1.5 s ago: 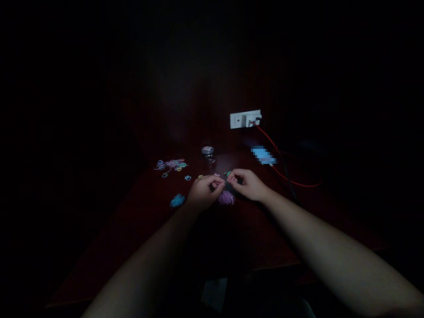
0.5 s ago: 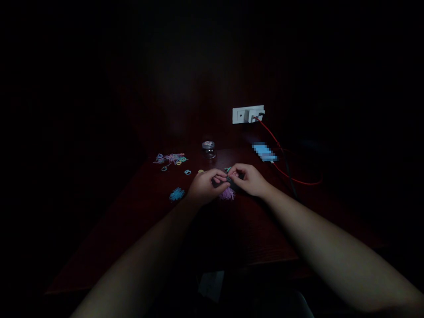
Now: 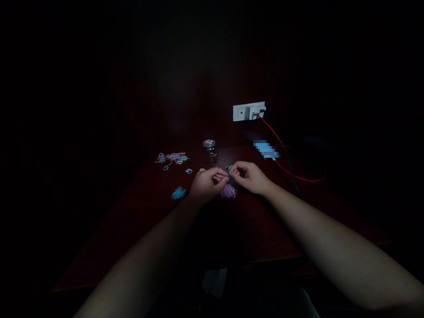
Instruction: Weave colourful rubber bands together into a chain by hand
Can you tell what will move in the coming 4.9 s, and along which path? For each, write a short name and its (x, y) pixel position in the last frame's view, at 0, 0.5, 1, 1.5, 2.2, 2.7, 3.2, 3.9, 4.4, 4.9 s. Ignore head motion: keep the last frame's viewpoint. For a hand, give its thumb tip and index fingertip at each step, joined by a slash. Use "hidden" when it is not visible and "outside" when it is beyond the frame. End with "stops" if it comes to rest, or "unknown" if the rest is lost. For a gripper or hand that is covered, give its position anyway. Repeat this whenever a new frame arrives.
left hand: (228, 179)/(227, 177) (227, 177)/(227, 176) (226, 177)/(226, 177) (226, 178)/(225, 175) (223, 177)/(224, 178) (219, 176)/(220, 176) (222, 177)/(222, 178) (224, 179)/(225, 178) (224, 179)/(224, 179) (228, 181)/(227, 178)

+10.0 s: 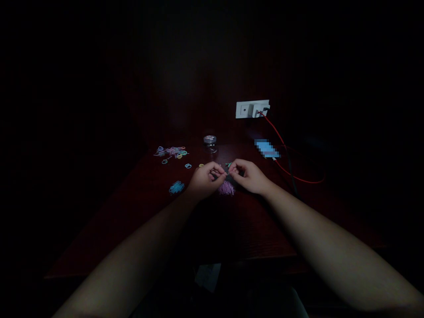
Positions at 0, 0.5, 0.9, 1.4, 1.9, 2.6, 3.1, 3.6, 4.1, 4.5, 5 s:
small pale rubber band: (227, 173) (227, 173) (225, 171) (198, 181) (203, 184) hidden hidden hidden hidden hidden hidden
small pale rubber band: hidden hidden hidden hidden hidden hidden hidden (175, 150) (207, 154) (224, 164) (226, 168)
left hand: (226, 176)/(224, 174) (226, 177)/(224, 174) (221, 173)/(219, 170) (197, 182)/(197, 181) (202, 186)/(203, 184) (168, 167)/(165, 161) (166, 161)/(166, 154) (173, 152)/(174, 150) (209, 154)/(205, 151) (225, 164)/(219, 160) (225, 165)/(221, 163)
right hand: (230, 174)/(230, 175) (229, 174)/(230, 174) (230, 174)/(230, 174) (230, 174)/(230, 174) (230, 174)/(230, 174) (230, 174)/(231, 175) (231, 172)/(232, 173) (231, 173)/(232, 173) (229, 173)/(227, 170) (229, 170)/(225, 167) (229, 171)/(228, 173)

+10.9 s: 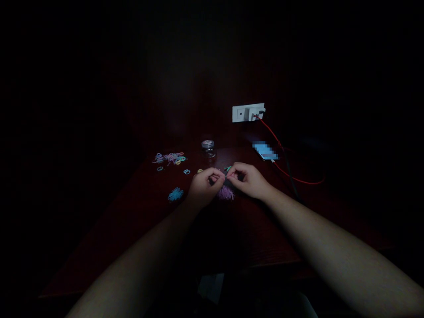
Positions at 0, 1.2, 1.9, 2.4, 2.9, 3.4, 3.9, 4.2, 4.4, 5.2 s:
small pale rubber band: (226, 177) (225, 175) (226, 176) (225, 177) (195, 179) (201, 193) hidden hidden hidden hidden
small pink rubber band: hidden hidden hidden hidden hidden hidden hidden hidden (169, 163) (223, 165)
left hand: (224, 178)/(224, 178) (223, 179)/(223, 179) (223, 178)/(223, 179) (223, 179)/(223, 181) (193, 179)/(194, 181) (197, 194)/(196, 196) (163, 180)/(165, 178) (170, 170)/(171, 168) (171, 168)/(170, 166) (217, 167)/(216, 163)
right hand: (229, 179)/(228, 180) (229, 178)/(228, 177) (229, 177)/(229, 178) (229, 177)/(228, 178) (230, 173)/(231, 175) (231, 174)/(231, 174) (232, 174)/(232, 175) (232, 172)/(232, 174) stops

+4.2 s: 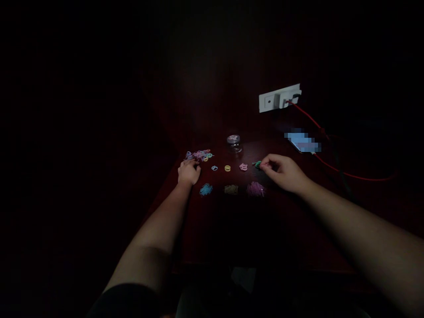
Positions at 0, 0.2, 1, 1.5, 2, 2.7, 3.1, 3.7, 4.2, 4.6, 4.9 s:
small pink rubber band: hidden (198, 160) (251, 160) (256, 168) (256, 169) (256, 170) (256, 169) (255, 171) (253, 167) (254, 171) (253, 167)
left hand: (199, 167)/(199, 164) (200, 164)/(198, 162) (245, 163)/(243, 159) (253, 174)/(252, 166) (251, 174)/(251, 165) (252, 174)/(252, 166) (252, 173)/(253, 168) (253, 173)/(252, 167) (250, 173)/(249, 167) stops

